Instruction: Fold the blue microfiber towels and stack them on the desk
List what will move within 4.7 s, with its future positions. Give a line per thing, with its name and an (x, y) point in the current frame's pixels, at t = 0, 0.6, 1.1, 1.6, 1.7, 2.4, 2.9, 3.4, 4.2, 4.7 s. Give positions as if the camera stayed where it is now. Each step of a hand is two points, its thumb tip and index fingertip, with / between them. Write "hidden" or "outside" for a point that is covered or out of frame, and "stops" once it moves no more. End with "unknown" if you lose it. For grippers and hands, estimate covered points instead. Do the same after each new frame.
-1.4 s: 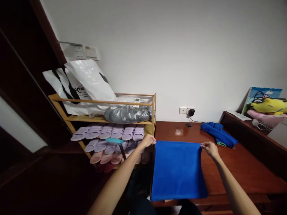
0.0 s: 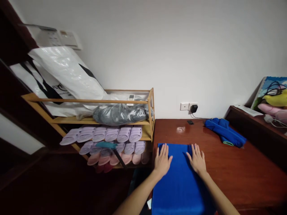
blue microfiber towel: (180, 175) (181, 175) (181, 174) (181, 176) (183, 175) (180, 173) (179, 171) (180, 173) (178, 164) (177, 154)
left hand: (172, 157)/(169, 146) (176, 173)/(175, 159) (168, 187)/(169, 172) (171, 189)/(171, 172) (173, 190)/(171, 172) (170, 190)/(168, 173) (171, 179)/(167, 168) unknown
right hand: (187, 154)/(192, 146) (180, 166)/(182, 156) (197, 188)/(196, 173) (181, 176)/(180, 162) (173, 172)/(172, 159) (184, 149)/(187, 142) (184, 148)/(187, 141) (180, 160)/(181, 149) (186, 176)/(187, 162) (182, 171)/(183, 159)

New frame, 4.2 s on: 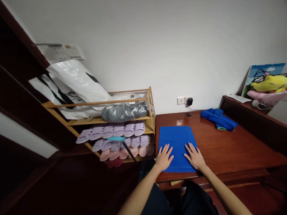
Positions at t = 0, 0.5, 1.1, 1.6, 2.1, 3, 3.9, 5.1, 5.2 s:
blue microfiber towel: (177, 147) (176, 140) (175, 136) (173, 129) (171, 125) stops
blue microfiber towel: (220, 119) (220, 119) (220, 119) (220, 119) (220, 119) (220, 119) hidden (200, 157) (198, 157)
right hand: (184, 156)/(185, 146) (181, 153)/(182, 144) (179, 157)/(179, 148) (175, 145)/(176, 138) (174, 140)/(175, 134) (212, 128)/(215, 129) unknown

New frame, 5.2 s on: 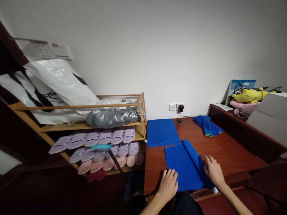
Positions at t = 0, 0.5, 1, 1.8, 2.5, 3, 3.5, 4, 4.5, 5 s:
blue microfiber towel: (187, 165) (168, 173) (175, 171) (189, 170) (187, 171) (190, 170) (190, 167) (190, 168) (190, 165) (190, 163)
left hand: (177, 182)/(179, 174) (152, 183)/(155, 175) (162, 178)/(165, 165) (162, 172)/(164, 172) (155, 166)/(157, 164) (155, 169)/(156, 159) (157, 173)/(160, 161) (157, 165)/(157, 156) (157, 165)/(157, 155) (160, 159)/(160, 150)
right hand: (205, 166)/(202, 157) (181, 178)/(176, 168) (191, 165)/(187, 159) (223, 160)/(222, 153) (215, 162)/(215, 156) (205, 166)/(203, 161) (223, 153)/(226, 150) (214, 153)/(216, 150) (211, 146)/(212, 143) (214, 143)/(215, 141)

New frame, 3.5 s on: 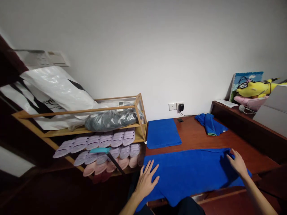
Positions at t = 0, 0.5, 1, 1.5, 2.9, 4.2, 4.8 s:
left hand: (156, 177)/(159, 165) (157, 169)/(156, 159) (156, 169)/(156, 158) (160, 162)/(159, 153) (156, 175)/(154, 163) (154, 181)/(153, 166) (157, 178)/(156, 165)
right hand: (228, 154)/(232, 150) (218, 154)/(220, 150) (215, 146)/(216, 143) (218, 143)/(219, 141) (214, 168)/(217, 159) (205, 173)/(208, 162) (190, 171)/(193, 160)

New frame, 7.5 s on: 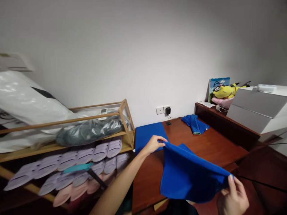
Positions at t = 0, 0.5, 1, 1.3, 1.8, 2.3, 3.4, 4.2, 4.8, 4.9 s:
blue microfiber towel: (191, 175) (164, 177) (156, 163) (152, 167) (153, 201) (158, 177) (158, 167) (160, 175) (161, 190) (160, 190)
left hand: (165, 145)/(167, 142) (134, 146)/(138, 145) (115, 149)/(119, 149) (107, 156)/(111, 158) (99, 175)/(95, 188) (134, 148)/(131, 155) (142, 146)/(141, 144) (150, 162)/(148, 153) (151, 182)/(149, 168) (150, 185)/(148, 170)
right hand: (228, 180)/(229, 176) (201, 151)/(199, 144) (194, 140)/(193, 135) (197, 141)/(196, 137) (198, 152)/(199, 150) (177, 140)/(179, 142) (166, 143)/(167, 139) (166, 156)/(167, 148) (170, 174)/(170, 162) (172, 176)/(172, 163)

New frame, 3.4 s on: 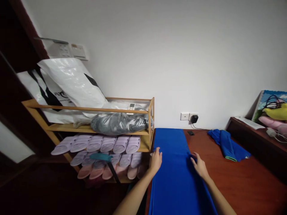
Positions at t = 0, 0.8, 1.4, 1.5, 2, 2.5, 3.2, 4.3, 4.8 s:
blue microfiber towel: (178, 186) (180, 198) outside outside (178, 202) outside (179, 203) (182, 206) outside
left hand: (163, 153)/(162, 149) (170, 176)/(169, 163) (171, 206)/(171, 186) (170, 210)/(169, 188) (158, 188)/(158, 185) (156, 193)/(151, 188) (158, 158)/(155, 162) (156, 171)/(156, 174) (145, 188)/(139, 193)
right hand: (191, 158)/(192, 153) (189, 175)/(190, 164) (195, 204)/(195, 186) (197, 209)/(197, 189) (202, 189)/(202, 187) (214, 196)/(213, 194) (202, 164)/(200, 166) (209, 179)/(205, 179) (252, 208)/(244, 196)

